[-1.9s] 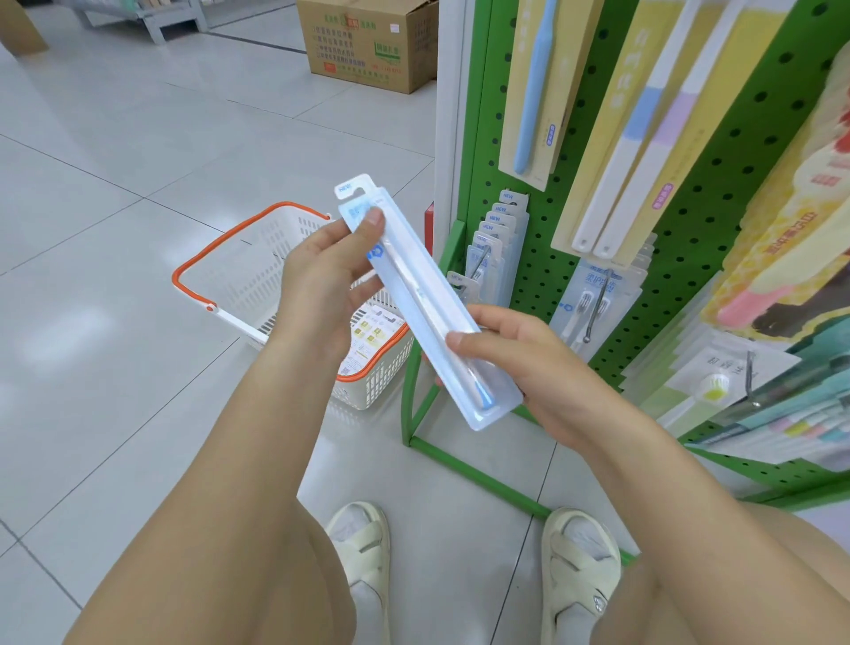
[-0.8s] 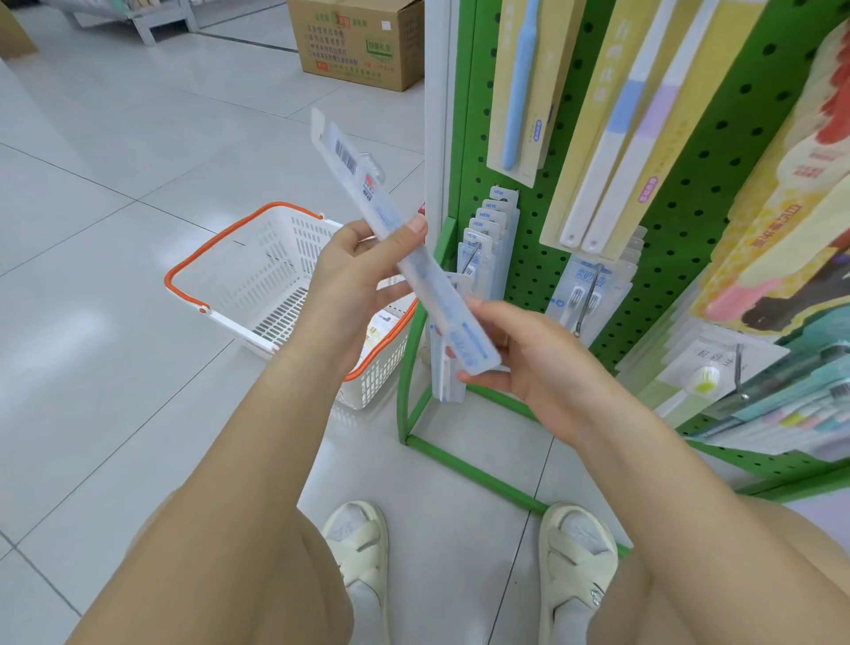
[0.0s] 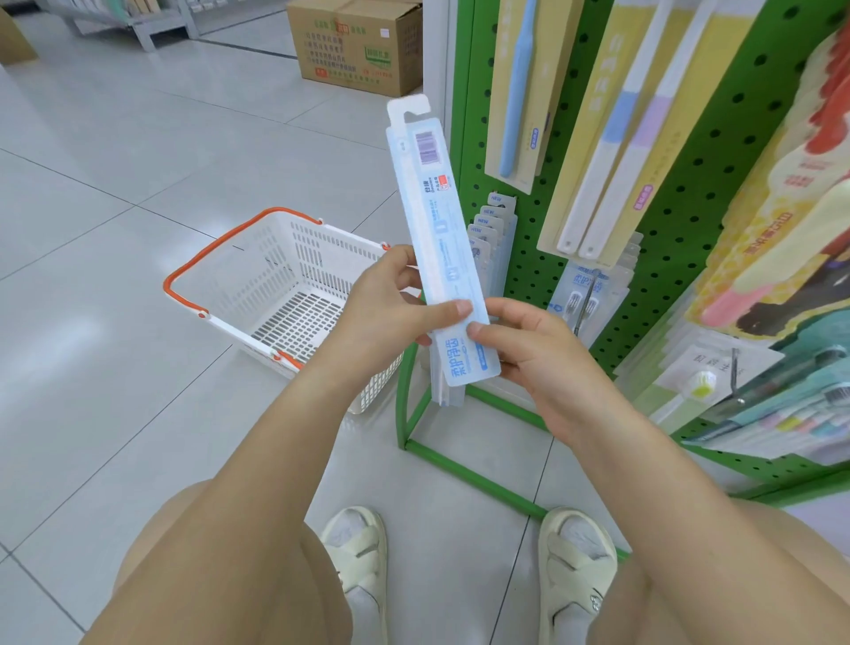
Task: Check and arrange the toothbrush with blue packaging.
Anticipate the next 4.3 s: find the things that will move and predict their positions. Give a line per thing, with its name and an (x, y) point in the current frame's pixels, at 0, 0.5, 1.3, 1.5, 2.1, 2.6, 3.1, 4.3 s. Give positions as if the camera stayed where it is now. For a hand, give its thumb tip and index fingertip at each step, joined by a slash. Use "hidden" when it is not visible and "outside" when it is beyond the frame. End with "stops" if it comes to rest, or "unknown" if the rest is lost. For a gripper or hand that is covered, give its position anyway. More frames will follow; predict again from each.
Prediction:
toothbrush in light blue pack: (442, 246) (405, 286) (440, 286) (487, 351) (495, 356) (486, 339) (466, 336) hidden
left hand: (465, 303)/(444, 263) (353, 192)/(387, 238) (408, 220)/(416, 230) (505, 306)/(482, 302) (434, 269)/(460, 261) (448, 282)/(473, 284) (448, 278)/(457, 274) (448, 278)/(450, 267)
right hand: (468, 329)/(451, 308) (458, 363)/(437, 345) (483, 323)/(455, 341) (534, 249)/(504, 260) (491, 291)/(501, 316) (486, 272)/(499, 282) (480, 268)/(479, 291) (491, 268)/(491, 266)

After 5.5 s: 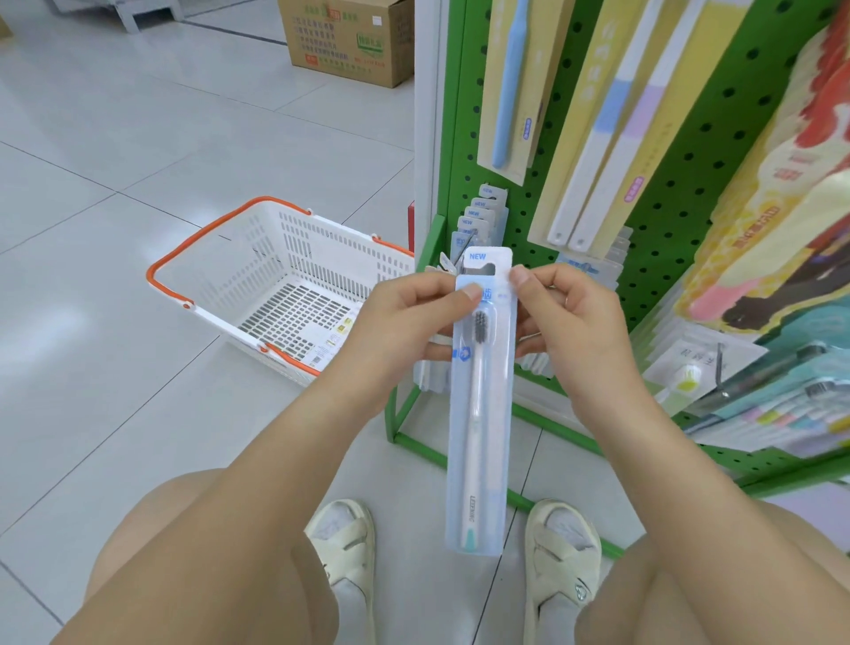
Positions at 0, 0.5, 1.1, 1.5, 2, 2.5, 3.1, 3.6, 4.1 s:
toothbrush in light blue pack: (479, 399) (466, 365) (498, 309) (487, 309) (486, 297) (475, 296) (445, 282) (444, 285) (447, 293)
left hand: (475, 290)/(489, 300) (422, 245)/(437, 256) (425, 242)/(437, 246) (474, 255)/(484, 253) (460, 255)/(487, 236) (437, 263)/(456, 223) (439, 238)/(454, 242) (430, 258)/(446, 247) (435, 261)/(436, 224)
right hand: (514, 269)/(507, 295) (458, 327)/(437, 316) (477, 297)/(474, 247) (458, 312)/(460, 248) (503, 305)/(507, 257) (486, 318)/(467, 295) (452, 330)/(448, 269) (456, 321)/(448, 299) (447, 336)/(443, 307)

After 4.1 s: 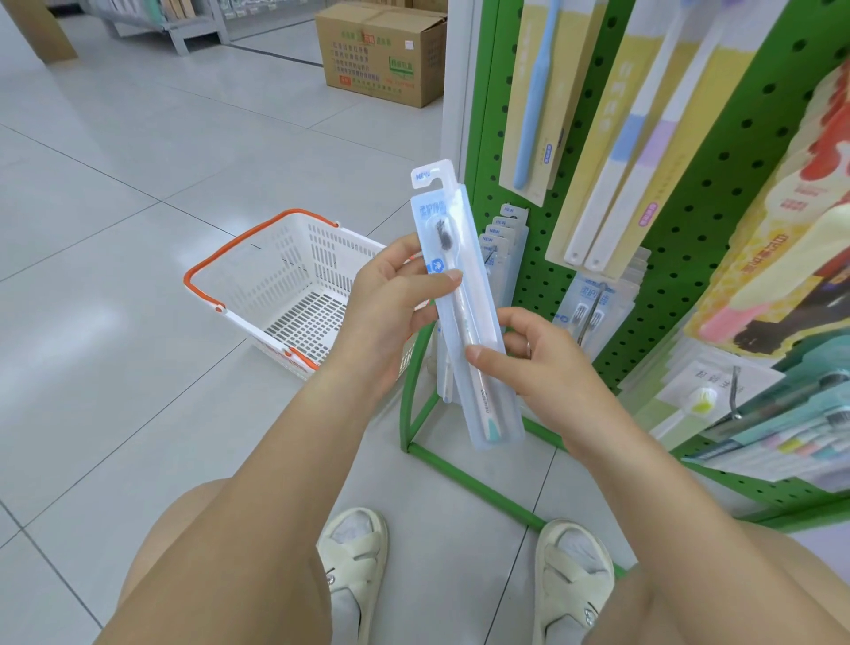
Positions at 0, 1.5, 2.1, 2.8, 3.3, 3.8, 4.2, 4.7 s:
toothbrush in light blue pack: (466, 306) (507, 345) (483, 327) (471, 327) hidden hidden hidden hidden
toothbrush in light blue pack: hidden hidden hidden hidden hidden (486, 285) (485, 324) (486, 381)
left hand: (455, 275)/(458, 241) (448, 283)/(478, 260) (465, 284)/(466, 251) (467, 293)/(477, 251) (456, 299)/(476, 254) (445, 308)/(476, 253) (438, 312)/(472, 251) (437, 268)/(467, 226)
right hand: (464, 347)/(462, 319) (522, 291)/(526, 288) (513, 281)/(512, 259) (482, 272)/(477, 280) (500, 264)/(522, 217) (506, 256)/(504, 251) (517, 276)/(514, 255) (523, 293)/(514, 289)

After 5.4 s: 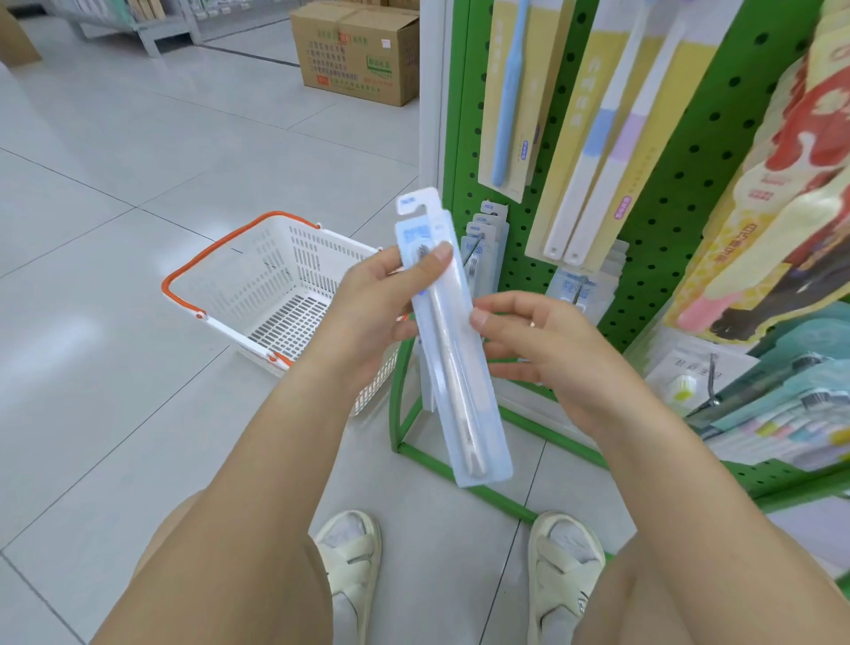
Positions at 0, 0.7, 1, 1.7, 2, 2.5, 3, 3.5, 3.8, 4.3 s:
toothbrush in light blue pack: (452, 339) (437, 308) (438, 277) (437, 262) (423, 266) (404, 269) (430, 279) (438, 286) (414, 316) (440, 300)
left hand: (450, 253)/(459, 259) (418, 256)/(417, 244) (413, 238)/(414, 251) (420, 247)/(399, 237) (350, 209)/(373, 234) (346, 205)/(374, 224) (358, 205)/(416, 225) (419, 242)/(435, 247) (345, 198)/(402, 241) (452, 295)/(448, 266)
right hand: (467, 316)/(460, 311) (436, 345)/(428, 315) (453, 318)/(452, 279) (464, 321)/(460, 269) (466, 318)/(448, 264) (453, 292)/(435, 291) (448, 331)/(448, 325) (442, 346)/(430, 339) (436, 378)/(419, 368) (449, 322)/(434, 336)

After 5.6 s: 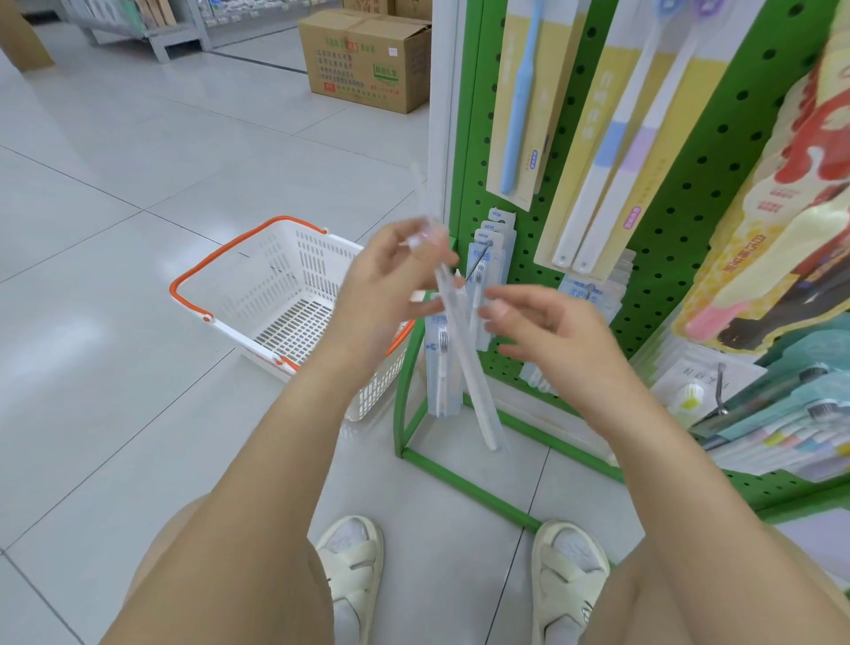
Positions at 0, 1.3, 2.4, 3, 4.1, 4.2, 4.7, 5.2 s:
toothbrush in light blue pack: (460, 326) (496, 328) (476, 323) hidden hidden hidden hidden hidden
toothbrush in light blue pack: hidden hidden hidden (487, 278) (489, 350) (486, 357) (481, 416) (464, 347)
left hand: (450, 226)/(446, 223) (424, 309)/(455, 264) (434, 309)/(460, 257) (431, 310)/(462, 247) (430, 312)/(457, 251) (430, 316)/(453, 247) (505, 318)/(495, 306) (441, 253)/(445, 252)
right hand: (488, 306)/(476, 287) (525, 289)/(503, 269) (489, 261)/(480, 265) (485, 246)/(488, 242) (498, 290)/(506, 286) (502, 283)/(508, 284) (519, 269)/(516, 298) (453, 316)/(441, 316)

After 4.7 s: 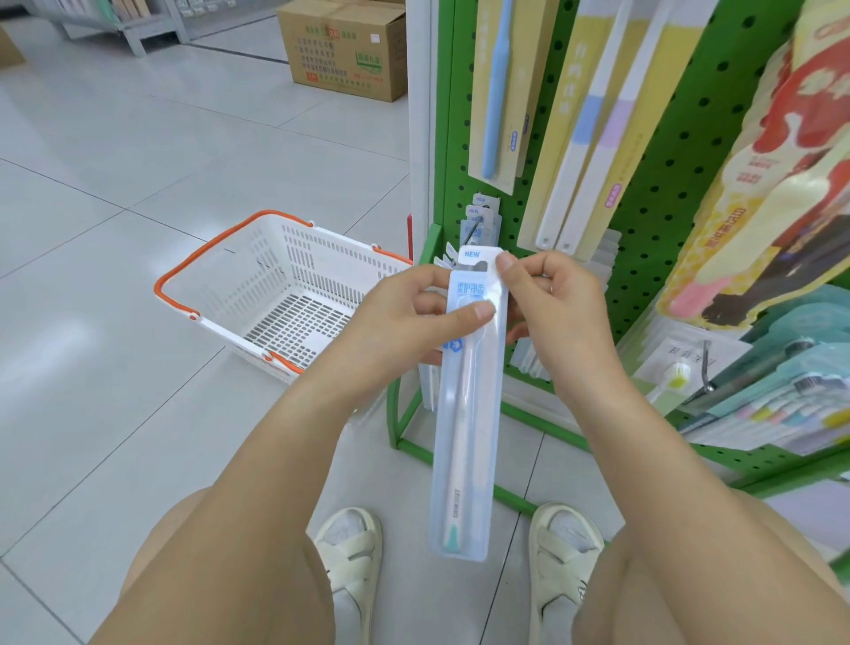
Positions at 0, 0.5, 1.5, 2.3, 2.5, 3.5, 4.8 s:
toothbrush in light blue pack: (467, 403) (448, 334) (463, 340) (396, 281) (416, 256) (377, 240) (411, 330)
left hand: (488, 303)/(478, 292) (421, 239)/(426, 238) (427, 243)/(438, 242) (350, 217)/(358, 222) (415, 265)/(408, 242) (382, 233)/(400, 226) (372, 221)/(391, 228)
right hand: (501, 253)/(499, 283) (437, 303)/(424, 305) (451, 298)/(429, 304) (438, 342)/(423, 308) (446, 325)/(440, 287) (436, 343)/(421, 326) (429, 364)/(417, 363)

